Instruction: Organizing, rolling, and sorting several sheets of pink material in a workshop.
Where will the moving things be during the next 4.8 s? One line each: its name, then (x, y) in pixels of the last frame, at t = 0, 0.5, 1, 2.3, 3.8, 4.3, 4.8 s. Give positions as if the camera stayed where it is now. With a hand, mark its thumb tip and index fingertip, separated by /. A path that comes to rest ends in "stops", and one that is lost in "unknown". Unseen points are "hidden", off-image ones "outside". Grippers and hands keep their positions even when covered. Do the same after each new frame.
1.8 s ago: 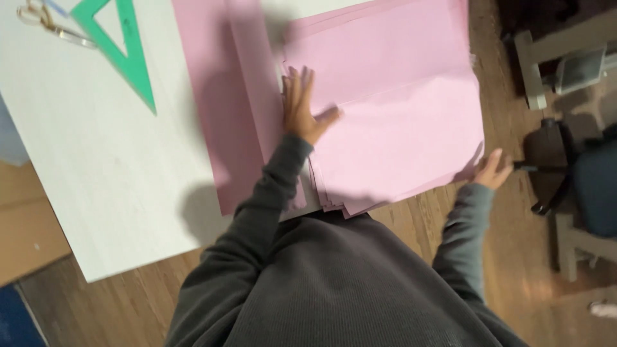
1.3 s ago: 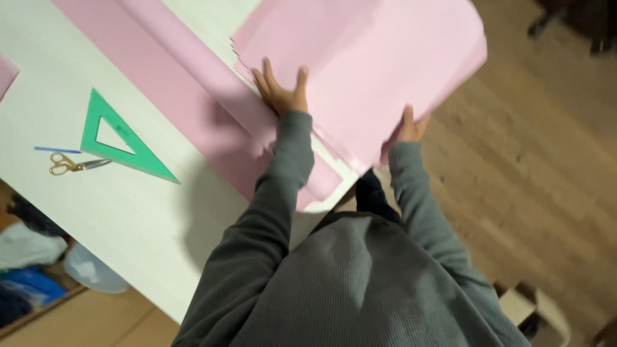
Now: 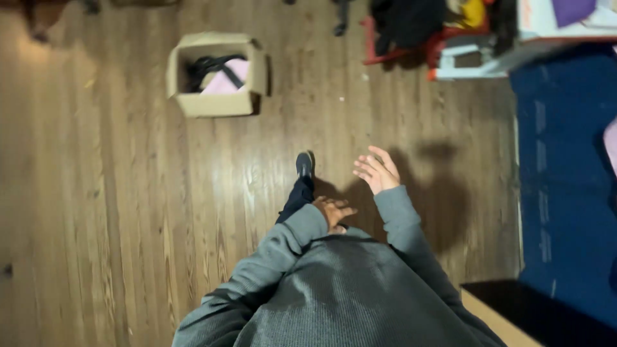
tan tote bag with orange handles: hidden outside outside (391, 9) outside (379, 4) (383, 8)
yellow tote bag: (469, 13) (469, 13) (469, 13) (469, 13) outside outside outside
left hand: (343, 233)/(356, 211) (349, 92)/(364, 73) (367, 62)/(376, 50) (385, 66)/(376, 59) (372, 52)/(364, 63) (354, 50)/(356, 57) (355, 66)/(356, 72)
right hand: (372, 159)/(371, 148) (405, 35)/(406, 28) (358, 49)/(357, 45) (399, 54)/(410, 35) (398, 44)/(417, 33) (411, 39)/(418, 29) (385, 51)/(371, 44)

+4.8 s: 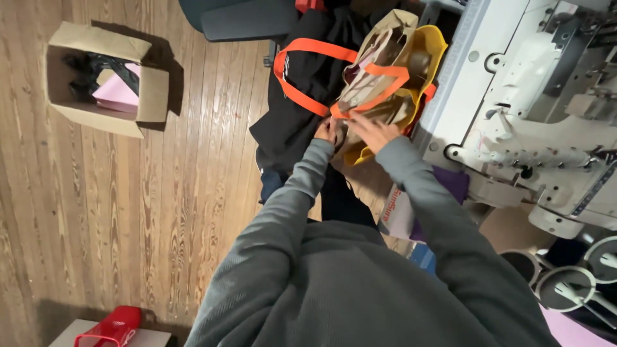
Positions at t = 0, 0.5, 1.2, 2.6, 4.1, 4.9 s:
tan tote bag with orange handles: (374, 79) (383, 81) outside stops
left hand: (335, 117)/(337, 117) (343, 113)/(344, 117) (330, 184)/(323, 173) (439, 302)/(434, 303) outside outside
right hand: (373, 135)/(354, 122) (409, 136)/(411, 137) (350, 143)/(343, 131) (418, 329)/(412, 338) outside outside

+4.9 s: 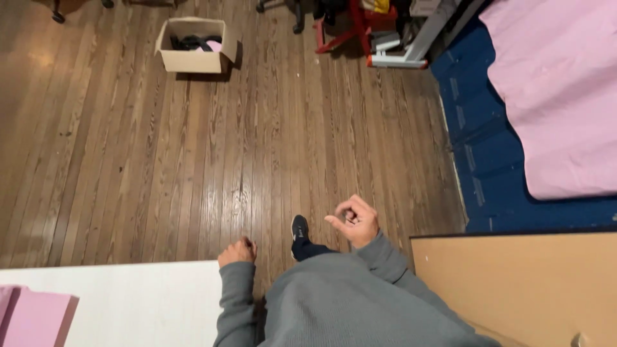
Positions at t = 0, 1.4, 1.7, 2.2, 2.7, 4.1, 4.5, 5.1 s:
left hand: (253, 243)/(244, 247) outside outside outside outside outside outside outside
right hand: (328, 218)/(338, 210) (233, 43)/(233, 47) (210, 17)/(208, 21) (195, 0)/(191, 0) outside/(200, 4) outside outside outside

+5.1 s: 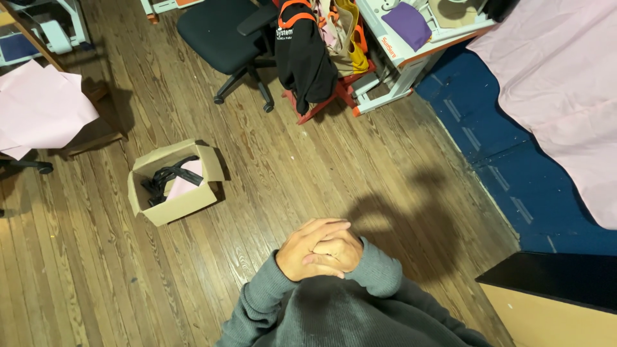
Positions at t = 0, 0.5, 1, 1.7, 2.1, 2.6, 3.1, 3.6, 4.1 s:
left hand: (341, 279)/(345, 222) (340, 279)/(344, 223) (338, 278)/(343, 222) (342, 281)/(346, 223) (336, 266)/(346, 226) (333, 257)/(346, 226) stops
right hand: (306, 263)/(307, 253) (305, 260)/(306, 253) (303, 259)/(303, 254) (306, 261)/(311, 258) (317, 267)/(325, 265) (313, 259)/(320, 259) (315, 257)/(319, 250) (310, 260)/(315, 253) (311, 260)/(313, 255)

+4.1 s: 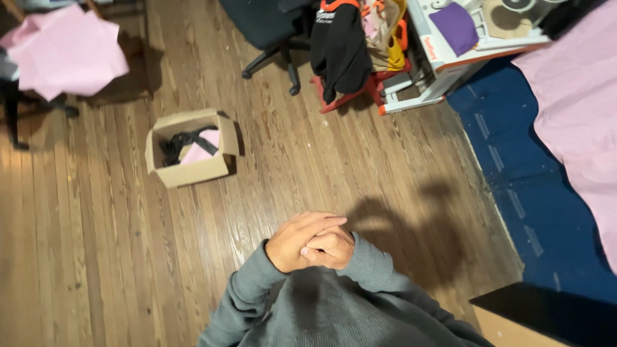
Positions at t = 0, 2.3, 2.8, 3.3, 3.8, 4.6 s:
left hand: (327, 251)/(340, 219) outside outside outside outside outside
right hand: (307, 249)/(309, 245) outside outside outside outside outside

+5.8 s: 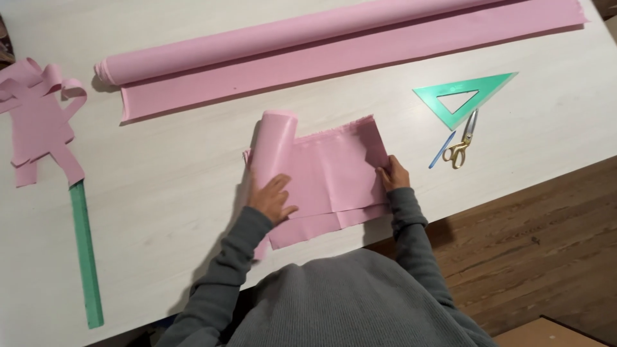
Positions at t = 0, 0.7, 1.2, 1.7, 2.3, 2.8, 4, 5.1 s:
short roll of pink material: (271, 178) (171, 168) (156, 190) (170, 197) (165, 193) (153, 212) (156, 225) (156, 225)
stack of small pink sheets: (320, 183) (320, 175) (318, 180) (319, 180) (317, 180) (317, 183) (314, 181) (397, 189)
left hand: (297, 213)/(285, 200) (183, 194)/(177, 178) (195, 214)/(164, 188) (197, 208)/(141, 199) (186, 217)/(140, 183) (187, 228)/(132, 206) (267, 190)/(236, 163) (339, 156)/(334, 154)
right hand: (378, 166)/(387, 156) (378, 165)/(386, 159) (373, 169)/(381, 163) (373, 171)/(382, 162) (372, 170)/(380, 164) (371, 171)/(379, 164) (374, 171)/(379, 149) (428, 218)/(440, 198)

